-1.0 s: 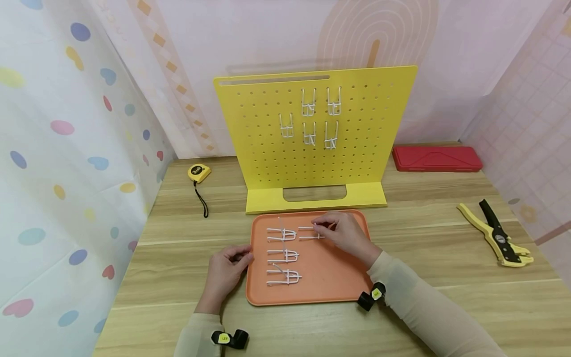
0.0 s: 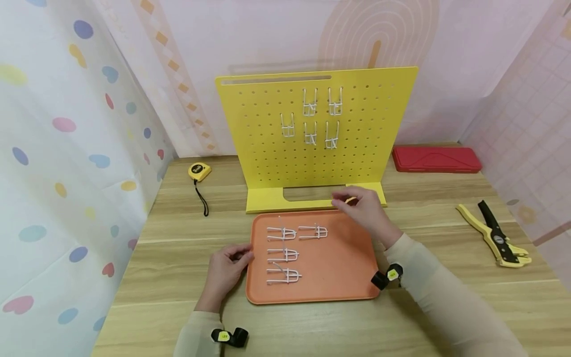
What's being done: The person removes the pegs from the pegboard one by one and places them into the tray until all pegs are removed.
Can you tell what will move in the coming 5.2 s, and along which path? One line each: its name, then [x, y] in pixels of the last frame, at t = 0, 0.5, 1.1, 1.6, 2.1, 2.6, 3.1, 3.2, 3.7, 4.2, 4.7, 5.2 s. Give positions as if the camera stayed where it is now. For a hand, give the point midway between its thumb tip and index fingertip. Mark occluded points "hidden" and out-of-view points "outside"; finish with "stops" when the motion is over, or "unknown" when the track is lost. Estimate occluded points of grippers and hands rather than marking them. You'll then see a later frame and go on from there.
white wire peg hook: [332, 136] [332, 136] [332, 136] [332, 136] [333, 135] [334, 141] [341, 155] [344, 160] [348, 187] [343, 210] [332, 240] [320, 248]
right hand: [318, 199] [327, 161] [319, 147] [318, 147] [319, 147] [321, 154] [331, 169] [333, 174] [342, 197] [341, 213] [325, 233] [310, 239]

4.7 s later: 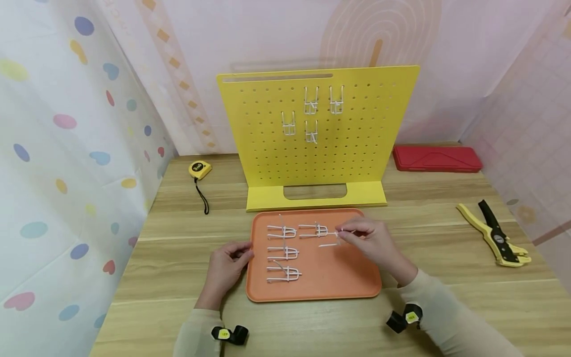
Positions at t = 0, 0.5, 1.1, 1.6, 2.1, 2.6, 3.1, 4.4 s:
white wire peg hook: [333, 239] [320, 247] [316, 250] stops
right hand: [325, 232] [310, 238] [304, 241] [303, 243] [302, 245] [302, 245] [319, 221] unknown

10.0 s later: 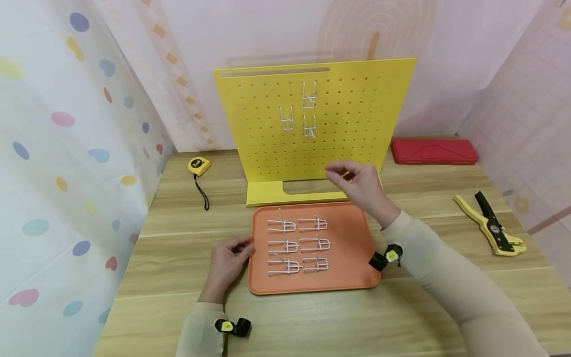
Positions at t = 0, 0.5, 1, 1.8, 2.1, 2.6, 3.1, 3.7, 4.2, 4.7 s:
white wire peg hook: [310, 127] [310, 127] [309, 126] [310, 125] [304, 137] [320, 167] [329, 194] [342, 210] [343, 215] [345, 222]
right hand: [312, 172] [299, 140] [298, 138] [297, 139] [300, 143] [317, 166] [324, 185] [330, 199] [329, 207] [330, 213]

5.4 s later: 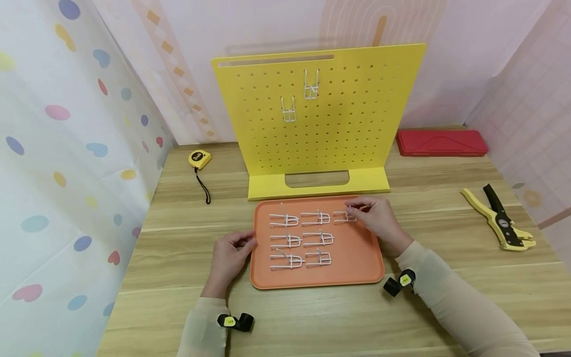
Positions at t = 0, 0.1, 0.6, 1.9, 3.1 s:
right hand: [332, 206] [332, 206] [333, 206] [316, 153] [272, 114]

